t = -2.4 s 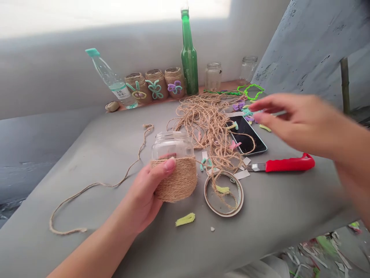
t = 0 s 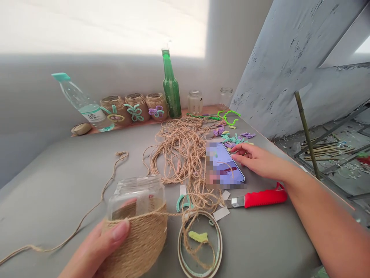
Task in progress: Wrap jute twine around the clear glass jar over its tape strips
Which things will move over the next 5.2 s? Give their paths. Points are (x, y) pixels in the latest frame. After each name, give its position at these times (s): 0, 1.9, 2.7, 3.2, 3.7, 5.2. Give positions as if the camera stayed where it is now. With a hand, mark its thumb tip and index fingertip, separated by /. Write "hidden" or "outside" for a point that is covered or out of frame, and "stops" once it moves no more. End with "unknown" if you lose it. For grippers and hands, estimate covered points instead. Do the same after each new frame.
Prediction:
clear glass jar half wrapped in twine: hidden (133, 226) (119, 230) (124, 223) (128, 220) (128, 226)
tangled bundle of jute twine: (184, 151) (184, 151) (153, 150) (159, 145) stops
right hand: (231, 155)/(229, 153) (221, 163)/(221, 167) (167, 130)/(167, 124) (208, 150)/(208, 145) (212, 142)/(213, 139) (180, 192)/(175, 195)

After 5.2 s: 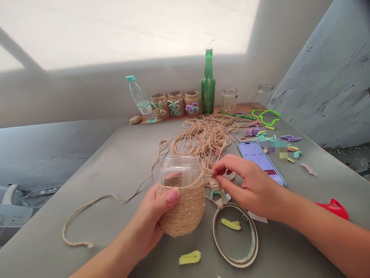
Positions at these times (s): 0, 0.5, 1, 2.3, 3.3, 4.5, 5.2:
clear glass jar half wrapped in twine: (181, 195) (173, 183) (172, 190) (185, 196) (185, 206) (187, 194) (186, 208)
left hand: (182, 185)/(191, 179) (168, 174)/(179, 169) (171, 178)/(184, 171) (187, 193)/(190, 170) (187, 205)/(196, 180) (191, 194)/(190, 171) (177, 200)/(191, 171)
right hand: (219, 179)/(214, 180) (239, 184)/(233, 187) (229, 180)/(216, 160) (211, 187)/(201, 171) (210, 194)/(199, 174) (209, 192)/(201, 171) (210, 193)/(198, 175)

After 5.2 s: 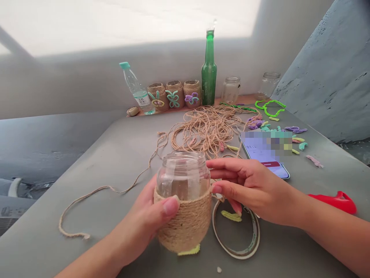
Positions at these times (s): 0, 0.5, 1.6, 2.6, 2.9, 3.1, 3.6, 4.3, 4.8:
clear glass jar half wrapped in twine: (184, 202) (182, 202) (182, 200) (187, 188) (182, 184) (185, 189) (185, 181) (175, 169) (186, 182)
left hand: (174, 193)/(190, 164) (190, 193)/(191, 166) (191, 192)/(193, 171) (204, 197)/(191, 169) (191, 187)/(189, 164) (187, 187)/(193, 164) (184, 184)/(182, 163) (182, 173)/(178, 159) (169, 180)/(192, 168)
right hand: (211, 187)/(198, 168) (210, 189)/(201, 171) (211, 187)/(202, 166) (210, 179)/(204, 161) (213, 180)/(205, 162) (213, 179)/(206, 159) (210, 182)/(202, 166) (216, 175)/(213, 178) (214, 183)/(215, 194)

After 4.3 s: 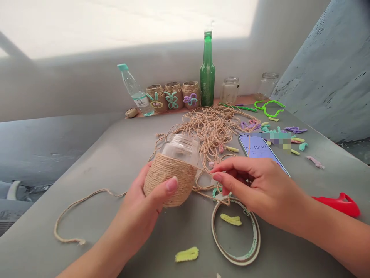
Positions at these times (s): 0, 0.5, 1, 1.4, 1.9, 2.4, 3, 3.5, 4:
clear glass jar half wrapped in twine: (173, 171) (183, 185) (186, 176) (183, 174) (186, 175) (183, 173) (186, 174) (179, 169) (185, 180)
left hand: (179, 176)/(175, 160) (165, 183)/(189, 171) (174, 185)/(186, 160) (161, 171)/(183, 157) (176, 180)/(185, 156) (161, 167)/(188, 164) (167, 170)/(183, 160) (159, 166)/(183, 161) (162, 174)/(185, 168)
right hand: (214, 177)/(212, 180) (212, 186)/(213, 197) (215, 182)/(216, 193) (214, 184)/(213, 194) (214, 188)/(214, 196) (215, 189)/(210, 195) (214, 188)/(211, 193) (217, 183)/(213, 183) (216, 182)/(216, 188)

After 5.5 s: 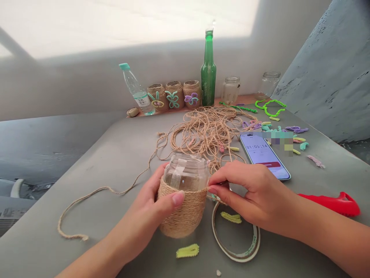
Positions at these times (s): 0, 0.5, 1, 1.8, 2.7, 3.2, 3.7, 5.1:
left hand: (190, 185)/(188, 166) (187, 179)/(175, 162) (184, 180)/(179, 161) (190, 187)/(172, 161) (189, 190)/(178, 162) (186, 186)/(179, 159) (185, 187)/(184, 161) (191, 194)/(187, 159)
right hand: (213, 192)/(211, 193) (215, 198)/(205, 193) (220, 195)/(203, 193) (223, 195)/(198, 195) (215, 193)/(208, 194) (216, 191)/(205, 190) stops

